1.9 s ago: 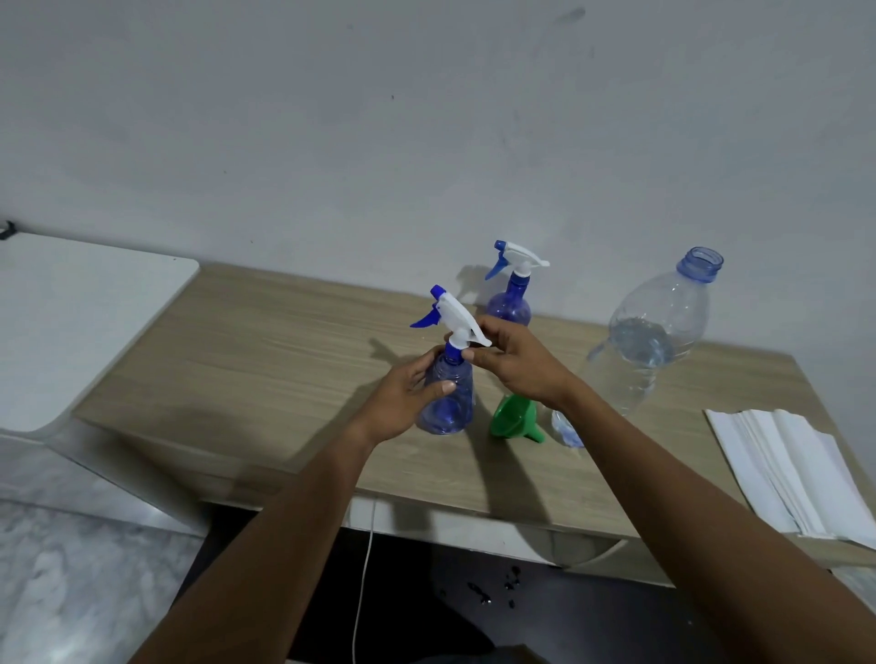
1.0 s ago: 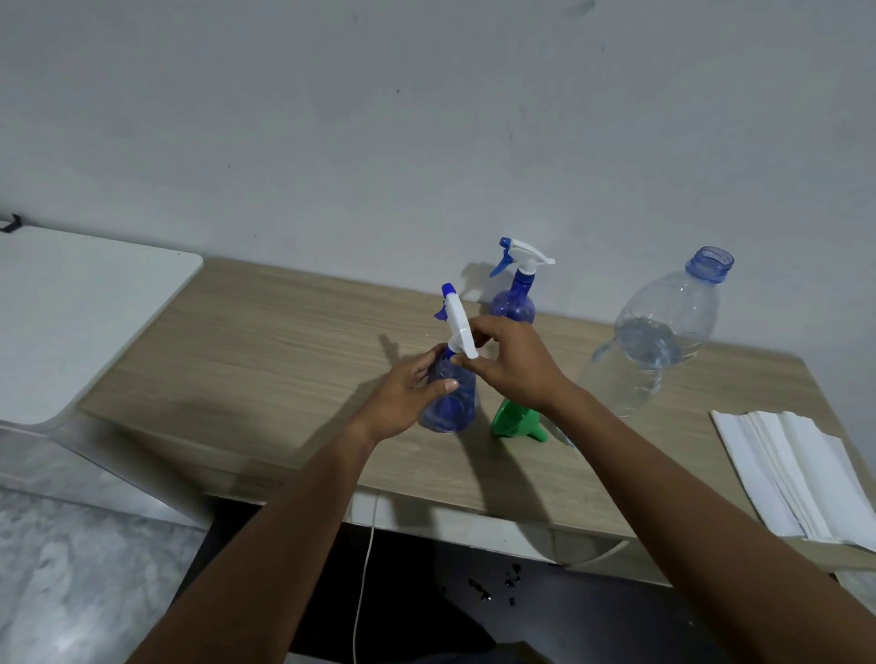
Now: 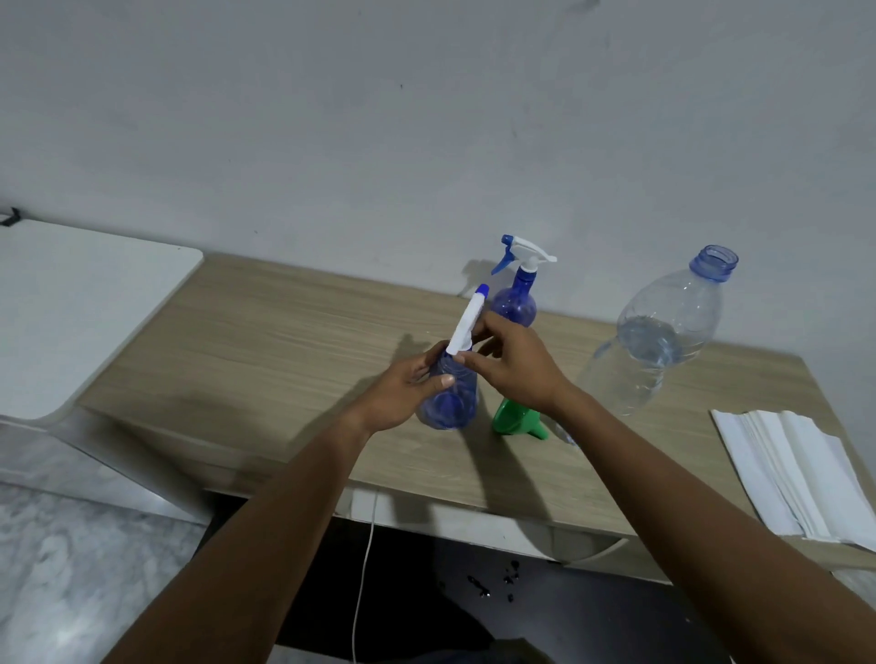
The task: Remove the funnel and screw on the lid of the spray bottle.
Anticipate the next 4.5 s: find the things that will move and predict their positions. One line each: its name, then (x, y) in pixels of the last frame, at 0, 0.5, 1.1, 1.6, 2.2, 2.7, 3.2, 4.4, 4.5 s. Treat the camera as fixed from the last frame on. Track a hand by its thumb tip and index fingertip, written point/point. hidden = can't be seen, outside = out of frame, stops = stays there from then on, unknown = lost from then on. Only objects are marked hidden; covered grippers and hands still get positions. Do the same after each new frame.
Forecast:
tall blue spray bottle: (449, 393) (449, 393) (448, 394) (450, 393) (448, 393) (448, 393) (448, 393) (452, 419) (453, 426)
white spray head with dark blue trigger: (468, 322) (467, 321) (469, 321) (466, 321) (469, 324) (468, 321) (468, 322) (473, 345) (471, 351)
left hand: (444, 382)/(454, 348) (446, 383)/(457, 347) (442, 383)/(452, 351) (444, 383)/(455, 346) (445, 383)/(453, 352) (444, 381)/(453, 348) (447, 381)/(455, 344) (453, 410)/(459, 375) (455, 417)/(461, 383)
right hand: (455, 355)/(462, 342) (469, 359)/(462, 332) (445, 359)/(470, 348) (463, 358)/(450, 342) (461, 360)/(462, 335) (452, 357)/(462, 341) (460, 356)/(453, 341) (445, 384)/(467, 321) (446, 392)/(467, 325)

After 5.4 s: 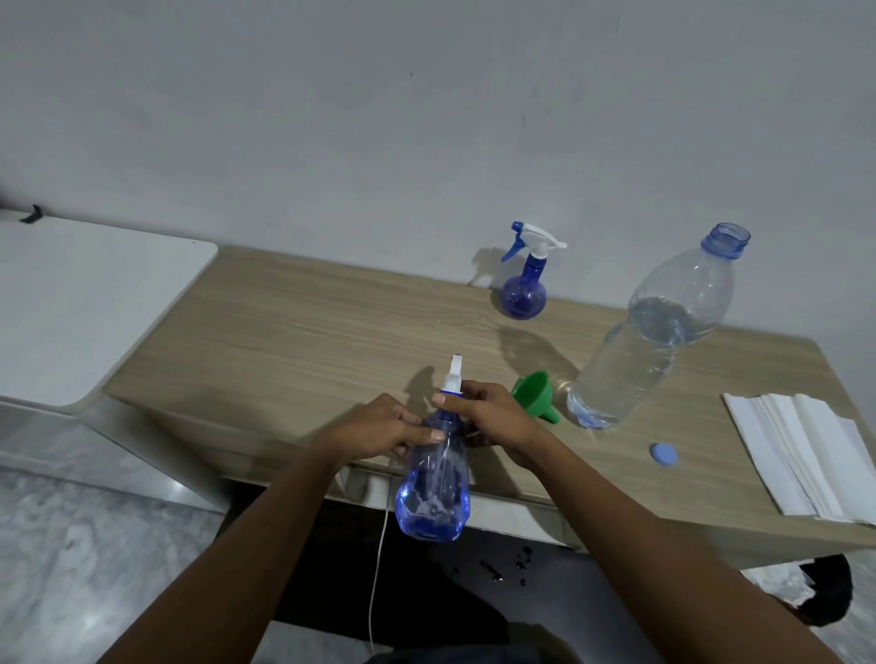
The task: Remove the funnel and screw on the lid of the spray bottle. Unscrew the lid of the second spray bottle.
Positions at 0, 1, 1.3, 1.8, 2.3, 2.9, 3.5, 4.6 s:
tall blue spray bottle: (437, 479) (434, 482) (435, 480) (446, 425) (472, 286) (478, 269) stops
white spray head with dark blue trigger: (453, 375) (448, 378) (448, 373) (461, 317) (476, 207) stops
round dark blue spray bottle: (523, 294) (523, 294) (523, 294) (523, 294) (521, 290) (519, 285) (496, 337) (471, 423)
white spray head with light blue trigger: (537, 240) (537, 240) (537, 240) (537, 240) (537, 240) (537, 244) (509, 290) (477, 369)
left hand: (442, 436)/(436, 447) (441, 433)/(437, 447) (439, 431)/(437, 445) (456, 384)/(451, 382) (484, 282)/(480, 263) (498, 269)/(482, 251) (480, 354)/(482, 333) (459, 432)/(460, 399)
right hand: (431, 398)/(436, 399) (428, 395)/(436, 405) (429, 393)/(436, 398) (445, 346)/(463, 344) (488, 250)/(490, 240) (531, 265)/(539, 255) (498, 317)/(511, 301) (475, 402)/(479, 390)

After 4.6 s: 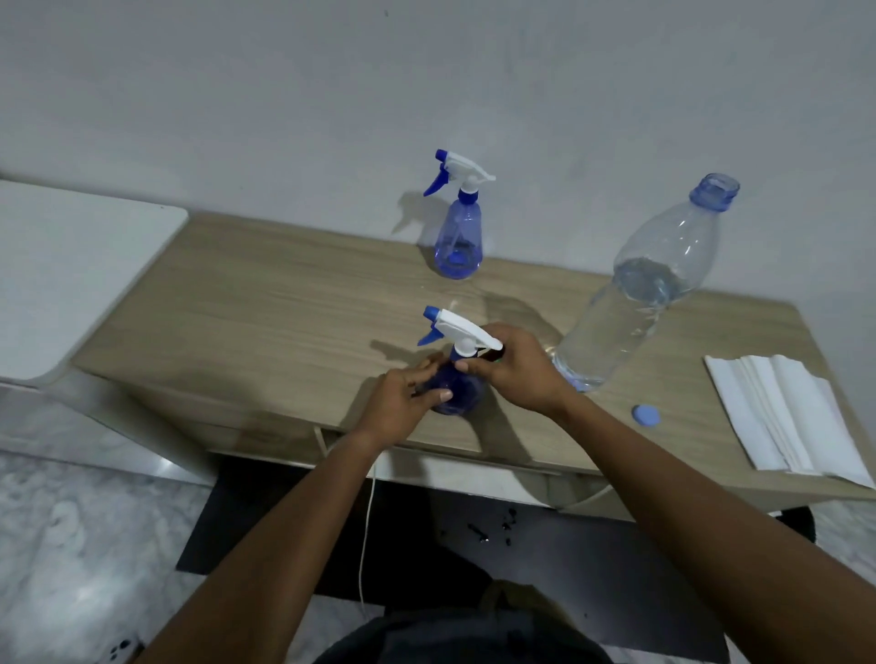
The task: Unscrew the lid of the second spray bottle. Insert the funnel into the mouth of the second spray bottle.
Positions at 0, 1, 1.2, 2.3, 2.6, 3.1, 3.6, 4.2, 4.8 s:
round dark blue spray bottle: (456, 387) (457, 379) (455, 376) (456, 372) (458, 371) (461, 368) (460, 370) (460, 372) (495, 382)
white spray head with light blue trigger: (461, 333) (459, 322) (461, 323) (476, 283) (509, 197) (483, 304) stops
green plastic funnel: (510, 367) (510, 367) (510, 367) (510, 367) (510, 367) (510, 367) (510, 367) (513, 365) (543, 308)
left hand: (444, 397)/(444, 365) (439, 383)/(452, 352) (440, 378)/(455, 351) (443, 373)/(460, 348) (456, 376)/(460, 337) (460, 364)/(469, 346) (464, 364)/(470, 340) (461, 367)/(467, 347) (495, 374)/(503, 359)
right hand: (459, 366)/(463, 354) (453, 361)/(472, 338) (469, 357)/(469, 346) (469, 327)/(471, 312) (494, 244)/(500, 228) (496, 322)/(494, 316) (498, 321)/(505, 302) (489, 385)/(533, 330) (543, 337)/(554, 298)

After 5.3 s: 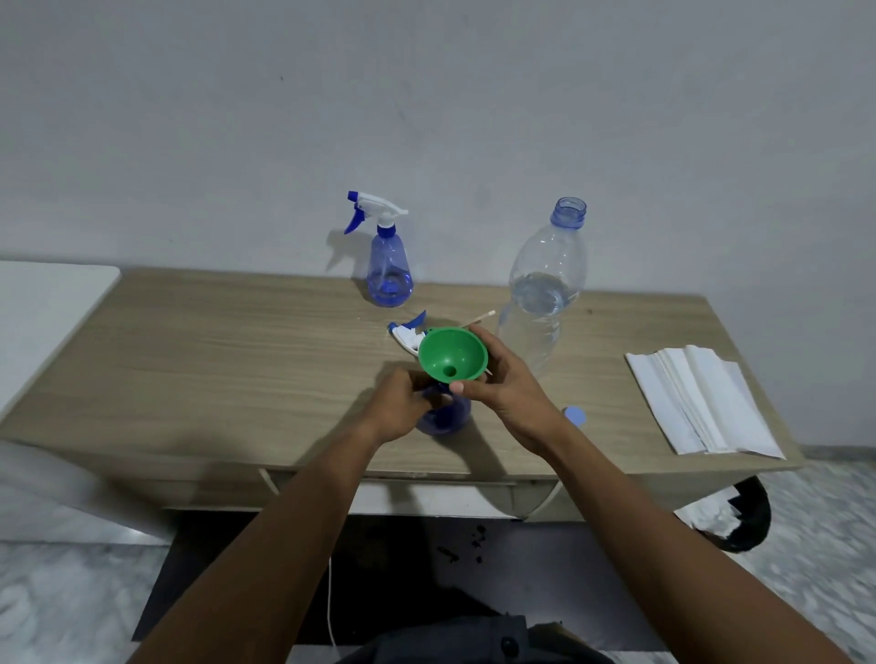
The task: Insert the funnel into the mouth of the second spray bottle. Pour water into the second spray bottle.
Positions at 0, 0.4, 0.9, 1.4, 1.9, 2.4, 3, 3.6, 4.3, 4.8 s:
large clear plastic water bottle: (539, 294) (539, 294) (538, 300) (538, 301) (557, 327) (579, 380) (585, 422) (603, 421) (612, 413) (622, 412)
right hand: (449, 394)/(461, 336) (497, 368)/(508, 344) (509, 316)/(559, 255) (512, 315)/(557, 262) (532, 333)/(577, 261) (552, 377)/(574, 303) (549, 414)/(548, 346) (561, 417)/(543, 351) (565, 407)/(540, 342) (571, 408)/(539, 342)

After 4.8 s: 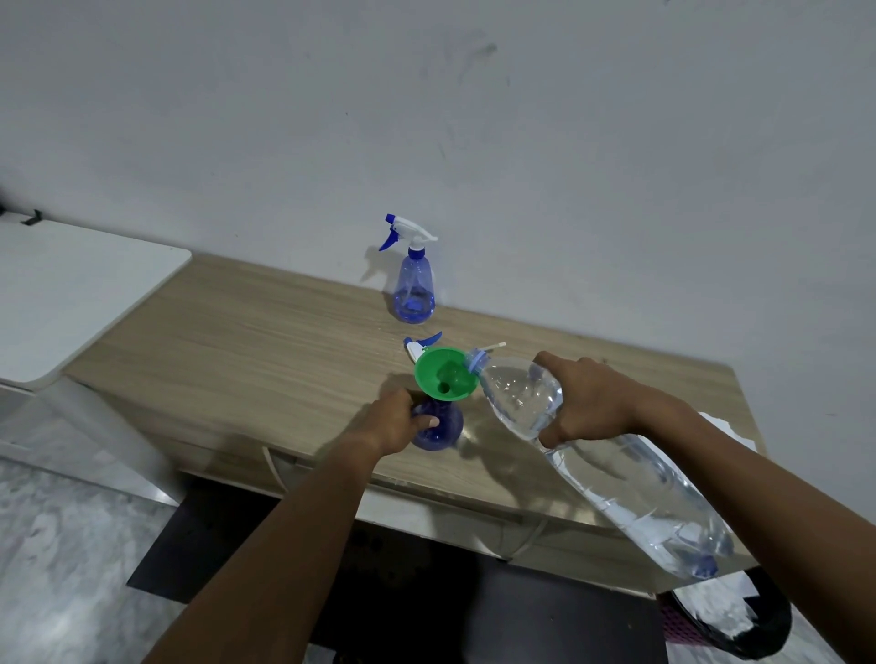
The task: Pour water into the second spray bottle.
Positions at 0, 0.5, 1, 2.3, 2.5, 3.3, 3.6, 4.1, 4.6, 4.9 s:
large clear plastic water bottle: (594, 457) (597, 457) (599, 455) (597, 456) (597, 456) (597, 458) (597, 457) (591, 457) (556, 369) (554, 340)
right hand: (541, 442)/(528, 375) (540, 442)/(531, 384) (543, 442)/(534, 387) (541, 443)/(528, 383) (540, 444)/(529, 386) (541, 447)/(531, 393) (541, 446)/(530, 390) (538, 446)/(525, 385) (531, 370)/(554, 310) (530, 338)/(585, 295)

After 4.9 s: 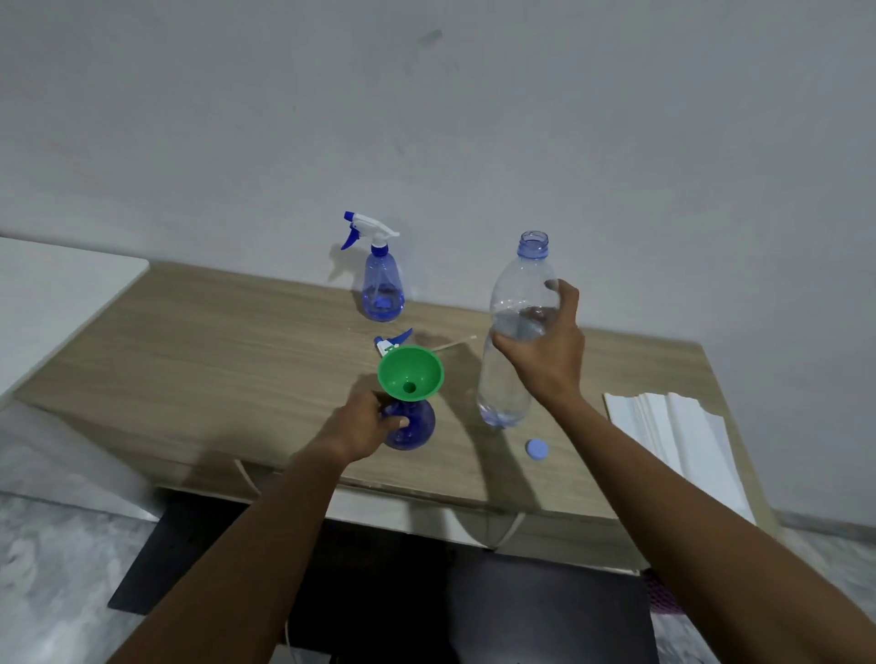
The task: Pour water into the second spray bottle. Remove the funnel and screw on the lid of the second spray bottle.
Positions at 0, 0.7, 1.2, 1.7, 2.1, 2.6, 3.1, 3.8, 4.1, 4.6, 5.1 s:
round dark blue spray bottle: (409, 423) (407, 423) (403, 429) (405, 420) (377, 414) (375, 415) (372, 415) (369, 401) (365, 394) stops
white spray head with light blue trigger: (387, 344) (387, 344) (387, 344) (387, 344) (387, 344) (387, 344) (387, 344) (387, 344) (391, 351) (394, 316) (370, 249)
green plastic funnel: (411, 374) (411, 374) (414, 373) (427, 349) (443, 397) (436, 414) stops
left hand: (406, 426)/(411, 396) (409, 419)/(414, 401) (398, 420)/(415, 407) (398, 418)/(409, 402) (371, 415)/(380, 394) (370, 415)/(378, 395) (368, 415)/(379, 391) (364, 401)/(371, 373) (358, 395)/(367, 370) stops
right hand: (493, 332)/(545, 285) (478, 407)/(514, 391) (388, 408)/(434, 360) (406, 381)/(431, 347) (422, 424)/(448, 382) (413, 439)/(444, 391) (413, 441)/(448, 392) (403, 354)/(414, 336) (403, 366)/(406, 345) (406, 337)/(408, 325) (378, 290)/(374, 274)

